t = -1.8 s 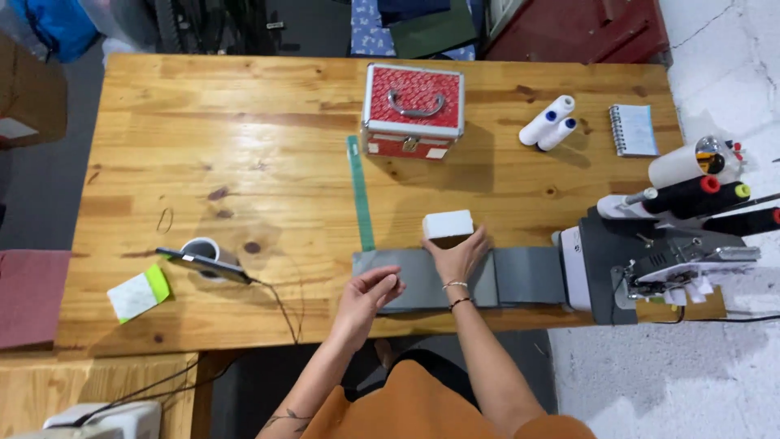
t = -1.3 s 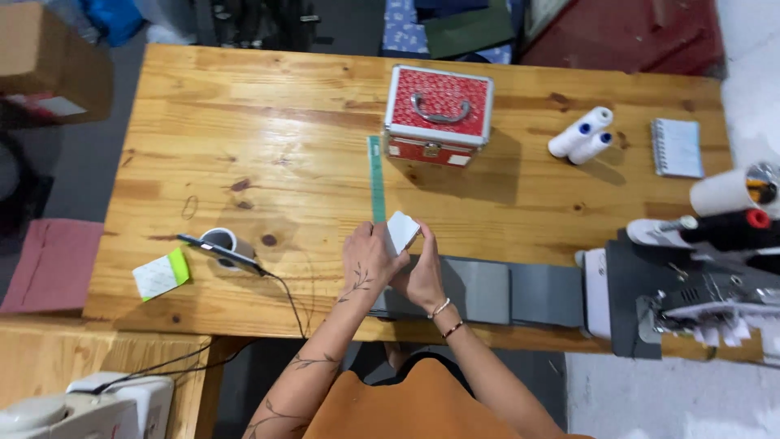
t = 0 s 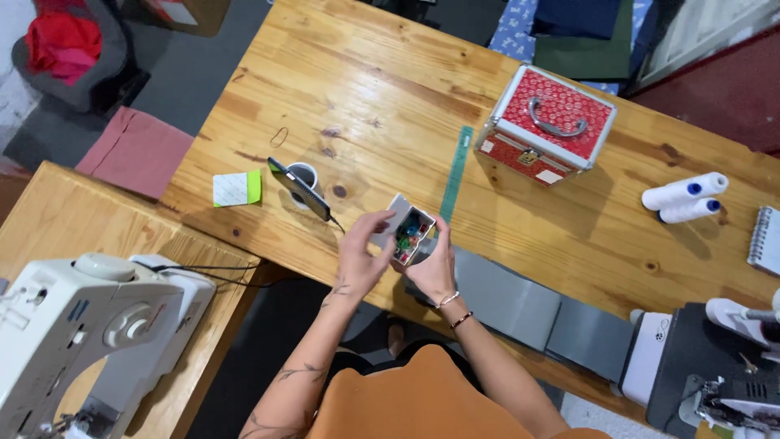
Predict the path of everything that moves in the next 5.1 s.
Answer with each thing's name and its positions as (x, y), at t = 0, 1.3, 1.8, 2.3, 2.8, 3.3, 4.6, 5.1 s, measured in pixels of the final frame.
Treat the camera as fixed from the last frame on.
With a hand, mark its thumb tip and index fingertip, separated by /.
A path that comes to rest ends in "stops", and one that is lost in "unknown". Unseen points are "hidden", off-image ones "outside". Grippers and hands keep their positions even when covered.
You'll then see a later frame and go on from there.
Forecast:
orange bobbin with dark thread: hidden hidden hidden hidden hidden hidden (36, 431) (236, 313)
left hand: (391, 240)/(394, 214) (104, 438)/(121, 435) outside outside (102, 425)/(112, 415) (103, 430)/(115, 423) outside/(24, 420) (239, 327)/(226, 303)
right hand: (389, 263)/(430, 215) outside (116, 423)/(113, 408) (95, 427)/(103, 412) (93, 427)/(98, 416) (104, 432)/(111, 422) (112, 388)/(138, 406) (269, 311)/(282, 333)

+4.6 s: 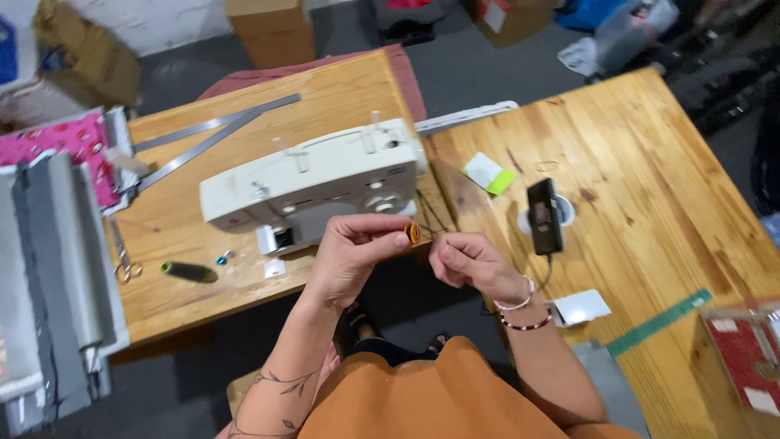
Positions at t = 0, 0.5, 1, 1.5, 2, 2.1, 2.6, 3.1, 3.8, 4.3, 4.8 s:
orange bobbin with dark thread: (412, 232) (569, 281) (605, 316) (595, 299) (612, 315) (614, 317) (609, 323) (617, 315) hidden hidden hidden
left hand: (410, 241)/(408, 219) (566, 292)/(564, 267) (602, 322)/(604, 300) (597, 312)/(593, 291) (617, 326)/(613, 303) (613, 329)/(612, 307) (612, 335)/(620, 315) (623, 327)/(624, 311) (625, 310)/(630, 312) (626, 349)/(633, 330) (614, 324)/(608, 291)
right hand: (440, 245)/(434, 269) (553, 295)/(547, 318) (603, 302)/(596, 322) (586, 319)/(582, 344) (599, 319)/(599, 341) (606, 317)/(608, 341) (616, 325)/(611, 344) (660, 348)/(661, 343) (652, 330)/(646, 331) (681, 332)/(666, 327) (709, 342)/(693, 338)

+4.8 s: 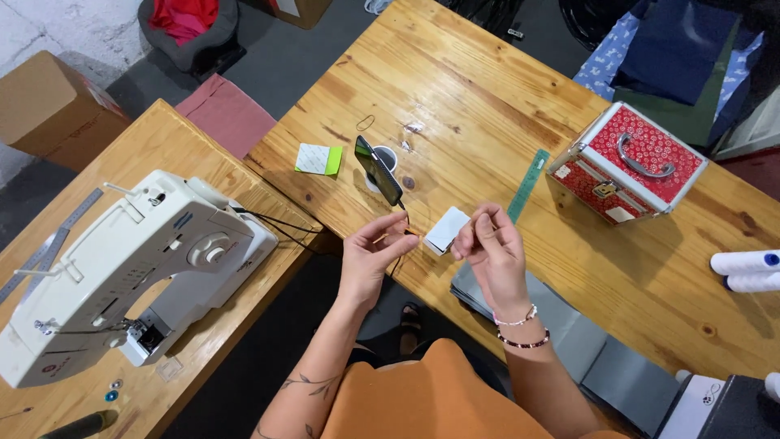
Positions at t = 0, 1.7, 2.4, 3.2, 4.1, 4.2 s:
left hand: (420, 244)/(407, 217) (590, 258)/(634, 238) (446, 195)/(467, 193) (447, 247)/(436, 200) (435, 226)/(441, 210) (435, 226)/(441, 211)
right hand: (485, 214)/(478, 217) (713, 327)/(699, 331) (481, 245)/(480, 231) (439, 245)/(433, 228) (460, 231)/(461, 212) (464, 230)/(465, 212)

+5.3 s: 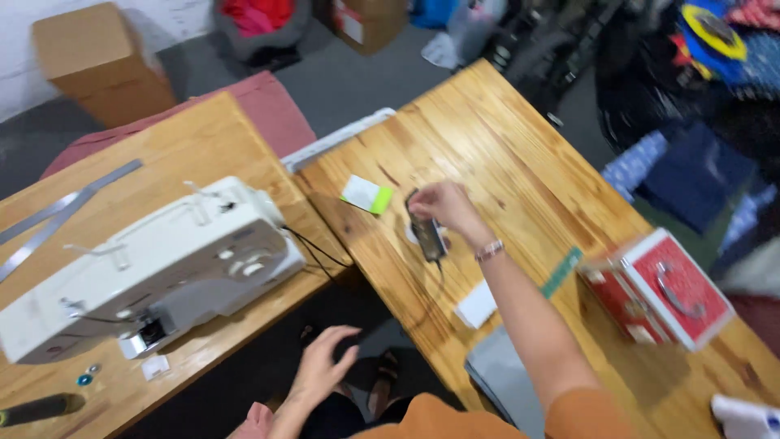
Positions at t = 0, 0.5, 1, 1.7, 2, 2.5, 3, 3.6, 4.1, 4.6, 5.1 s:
teal bobbin: (84, 379) (84, 379) (84, 379) (84, 379) (84, 379) (84, 379) (84, 379) (84, 379) (84, 383) (58, 414) (98, 386)
clear plastic bobbin cover plate: (155, 366) (155, 366) (155, 366) (155, 366) (156, 362) (166, 353) (177, 343) (178, 354) hidden hidden hidden
right hand: (409, 208)/(411, 207) (340, 93)/(335, 85) (309, 73)/(316, 70) (303, 219)/(320, 240) (281, 293)/(291, 304) (159, 379)/(174, 361) (167, 347)/(180, 343) (179, 353)/(195, 343) (119, 392)/(117, 380) (37, 423)/(21, 419) (77, 399)/(64, 395)

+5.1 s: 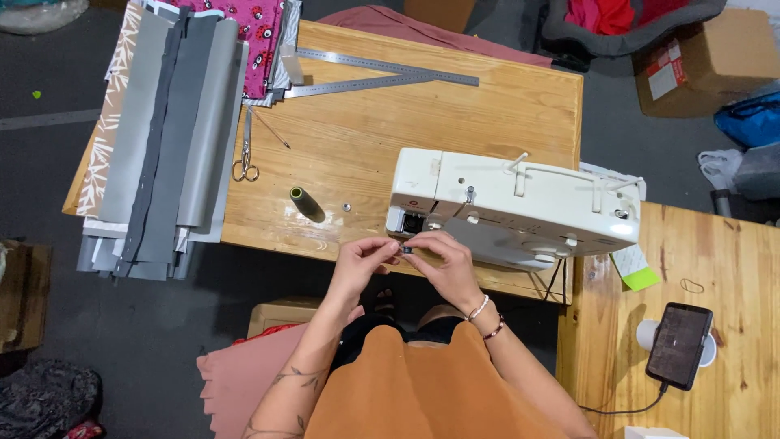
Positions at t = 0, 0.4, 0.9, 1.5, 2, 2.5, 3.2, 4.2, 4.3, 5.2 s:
teal bobbin: (406, 250) (410, 249) (409, 223) hidden hidden hidden hidden hidden hidden hidden
left hand: (397, 245)/(398, 242) (409, 255)/(405, 240) (393, 242)/(405, 235) (400, 238)/(406, 234) (396, 240)/(401, 237) (397, 242)/(400, 239) (394, 245)/(396, 241) (395, 198)/(397, 199) (402, 196)/(404, 197) (391, 179)/(396, 178)
right hand: (406, 254)/(406, 245) (409, 254)/(409, 244) (410, 229)/(418, 221) (409, 220)/(420, 218) (434, 235)/(432, 235) (425, 232)/(413, 228) (424, 232)/(410, 230) (428, 249)/(428, 256) (426, 255)/(423, 260) (412, 253)/(408, 250)

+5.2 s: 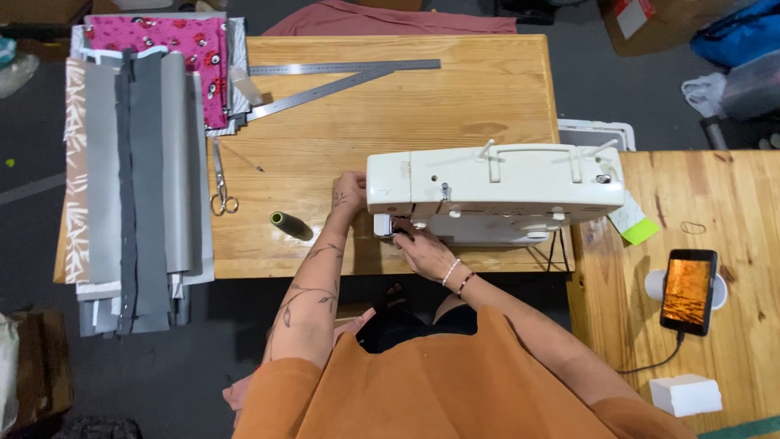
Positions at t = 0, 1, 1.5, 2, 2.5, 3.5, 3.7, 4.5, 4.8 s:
silver bobbin: hidden (425, 268) (587, 261) (616, 184) (613, 172) (528, 142) (501, 139) (489, 155) (489, 155)
left hand: (369, 178)/(374, 176) (427, 281)/(420, 236) (572, 259)/(580, 251) (598, 190)/(602, 190) (580, 182)/(611, 170) (496, 157)/(529, 131) (467, 162)/(491, 139) (452, 188)/(457, 168) (452, 188)/(458, 170)
right hand: (404, 248)/(399, 247) (432, 266)/(427, 254) (584, 265)/(584, 253) (616, 189)/(622, 188) (613, 179)/(610, 180) (532, 138)/(531, 116) (498, 143)/(496, 126) (505, 161)/(507, 139) (471, 162)/(485, 128)

